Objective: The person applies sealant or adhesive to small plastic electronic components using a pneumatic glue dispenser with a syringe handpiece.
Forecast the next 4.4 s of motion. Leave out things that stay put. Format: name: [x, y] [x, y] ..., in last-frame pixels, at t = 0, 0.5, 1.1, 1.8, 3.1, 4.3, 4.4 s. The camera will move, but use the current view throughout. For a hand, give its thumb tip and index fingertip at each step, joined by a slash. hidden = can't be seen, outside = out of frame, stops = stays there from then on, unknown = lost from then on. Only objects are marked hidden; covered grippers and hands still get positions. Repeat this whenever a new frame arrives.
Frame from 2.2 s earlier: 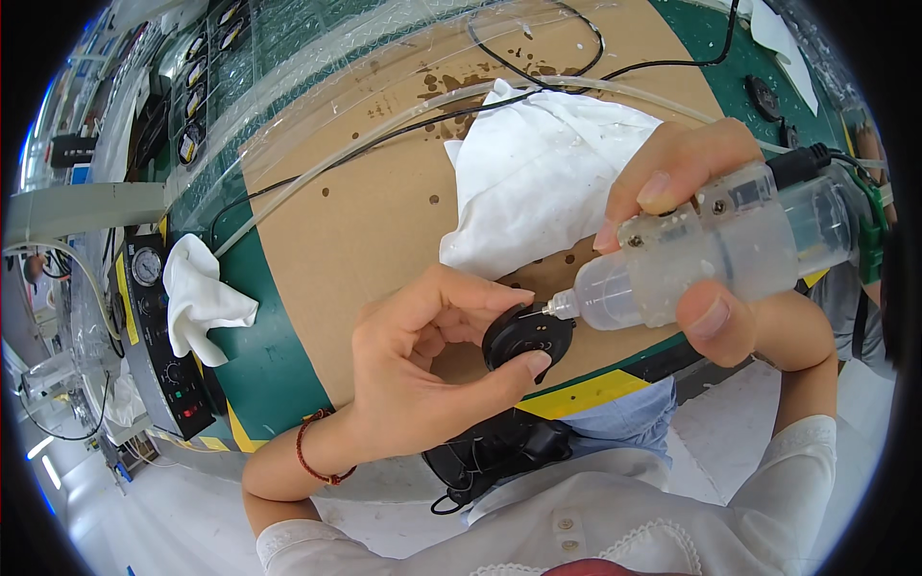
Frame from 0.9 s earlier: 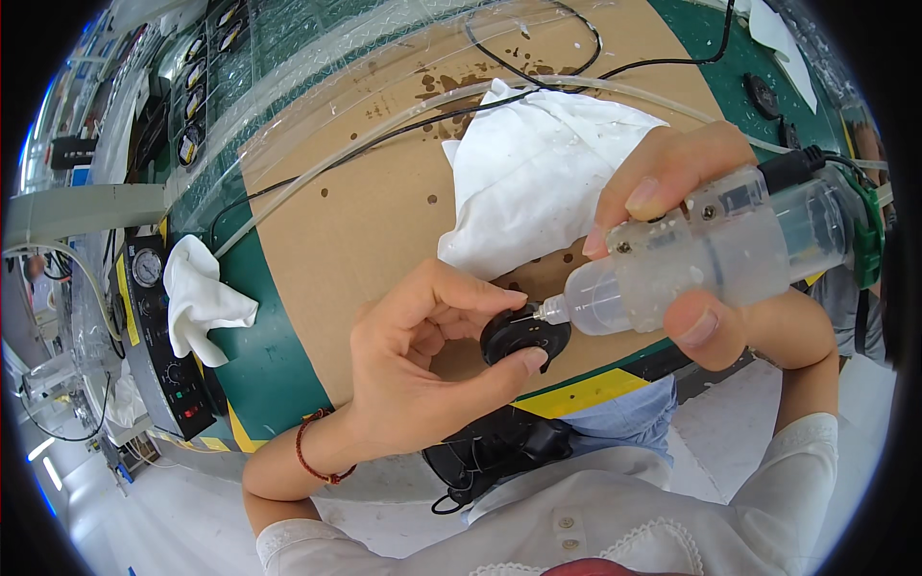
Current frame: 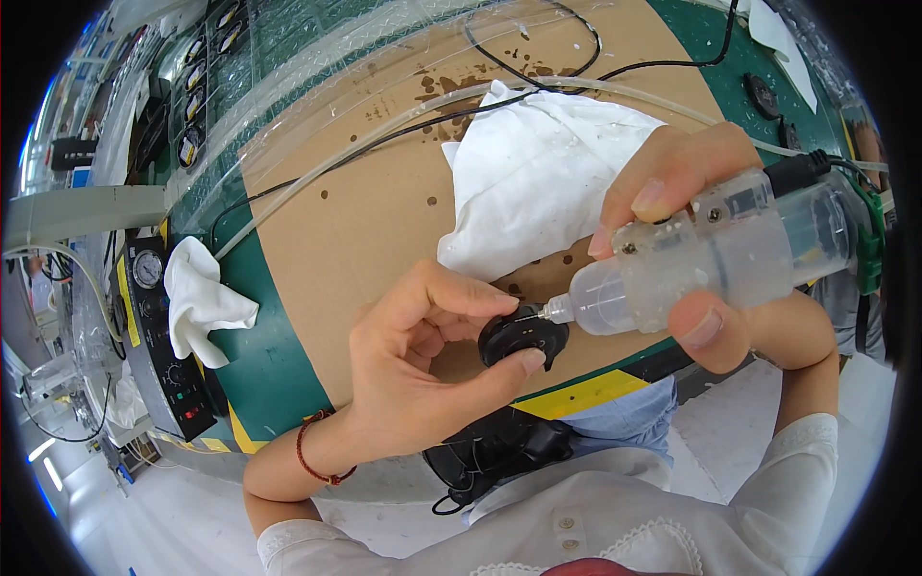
round black plastic component: [523, 337] [521, 338] [521, 338] [518, 337] [503, 341] stops
left hand: [526, 367]/[503, 307] [524, 368]/[501, 310] [524, 368]/[499, 311] [521, 367]/[490, 316] [516, 364]/[480, 325] stops
right hand: [655, 349]/[661, 184] [675, 357]/[673, 180] [672, 354]/[669, 180] [672, 344]/[670, 176] [662, 347]/[659, 185] stops

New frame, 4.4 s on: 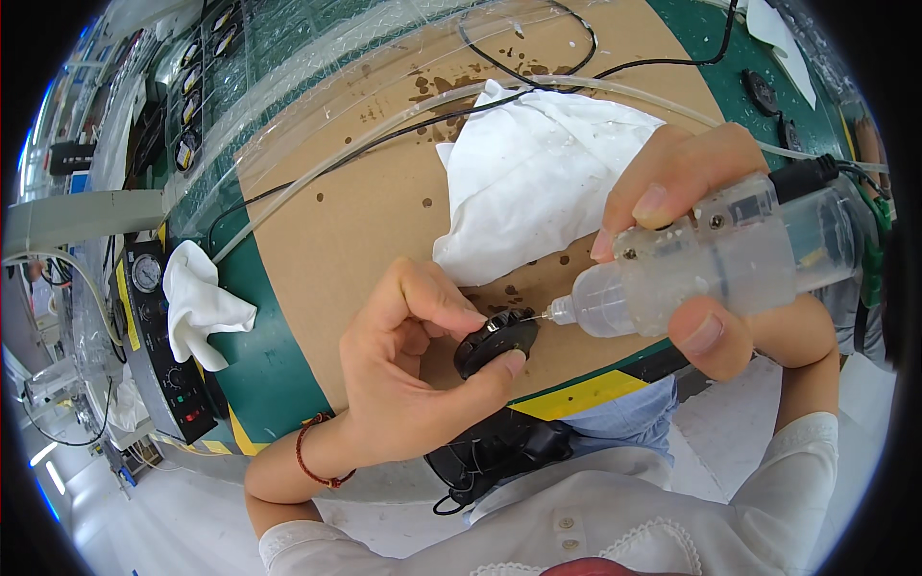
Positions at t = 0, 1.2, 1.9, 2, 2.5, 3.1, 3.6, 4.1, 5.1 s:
clear glue syringe handpiece with green cap: [712, 261] [714, 261] [716, 258] [714, 255] [714, 263] [683, 272] [666, 275] [677, 279] [704, 290]
left hand: [511, 363]/[470, 326] [513, 363]/[469, 318] [509, 362]/[472, 297] [508, 360]/[487, 283] [509, 364]/[496, 302] [511, 354]/[483, 301] [503, 359]/[470, 294] [504, 363]/[495, 309] [523, 355]/[514, 306]
right hand: [661, 355]/[664, 194] [639, 362]/[657, 195] [661, 361]/[668, 179] [656, 353]/[665, 173] [606, 348]/[634, 206] [595, 360]/[594, 243] [576, 364]/[575, 255] unknown

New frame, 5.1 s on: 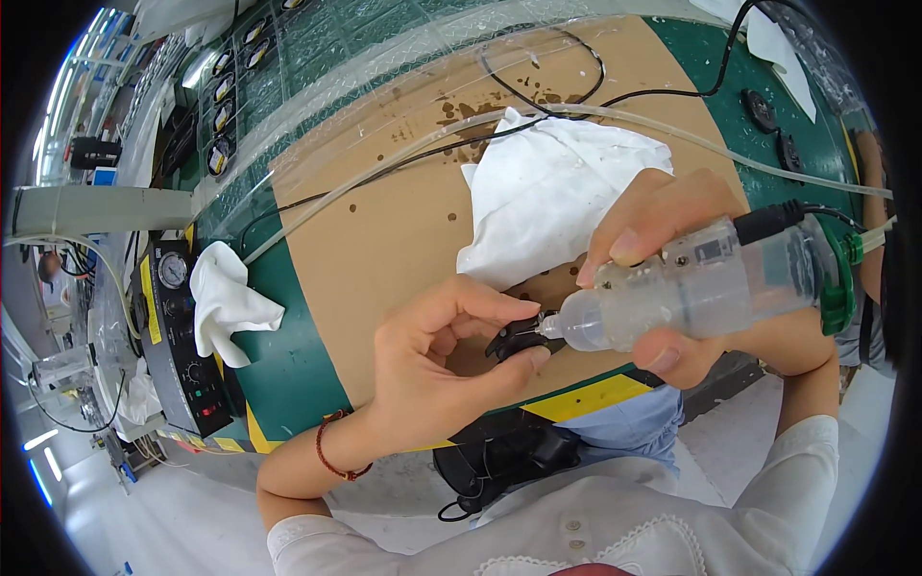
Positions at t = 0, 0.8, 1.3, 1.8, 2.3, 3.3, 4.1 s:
round black plastic component: [521, 340] [542, 327] [542, 328] [541, 326] [531, 328] [535, 329] [541, 322]
clear glue syringe handpiece with green cap: [694, 288] [692, 272] [699, 265] [696, 269] [684, 275] [689, 265] [690, 242]
left hand: [535, 358]/[527, 311] [549, 346]/[538, 305] [553, 344]/[535, 301] [547, 344]/[546, 284] [537, 352]/[544, 287] [537, 345]/[544, 284] [546, 339]/[548, 279]
right hand: [624, 378]/[630, 242] [664, 340]/[667, 227] [679, 310]/[668, 213] [658, 323]/[659, 218] [639, 333]/[648, 225] [626, 330]/[633, 229] [645, 276]/[644, 188]

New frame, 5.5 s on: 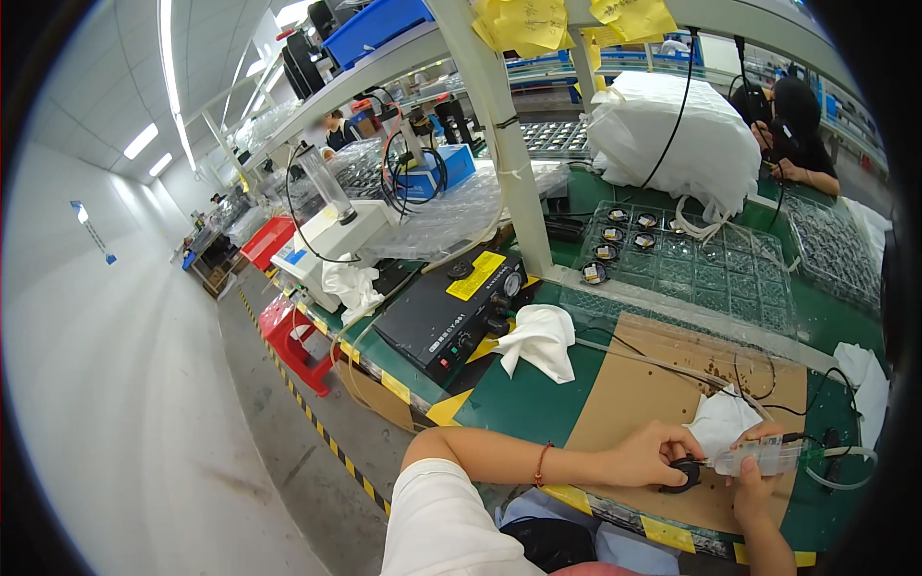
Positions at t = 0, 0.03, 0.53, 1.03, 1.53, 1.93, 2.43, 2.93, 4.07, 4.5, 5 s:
right hand: [747, 458]/[758, 435] [747, 457]/[758, 435] [751, 455]/[760, 433] [757, 472]/[769, 447] [735, 468]/[754, 437] [742, 471]/[759, 437] [739, 476]/[758, 440] [737, 472]/[759, 436] [736, 476]/[760, 437] stops

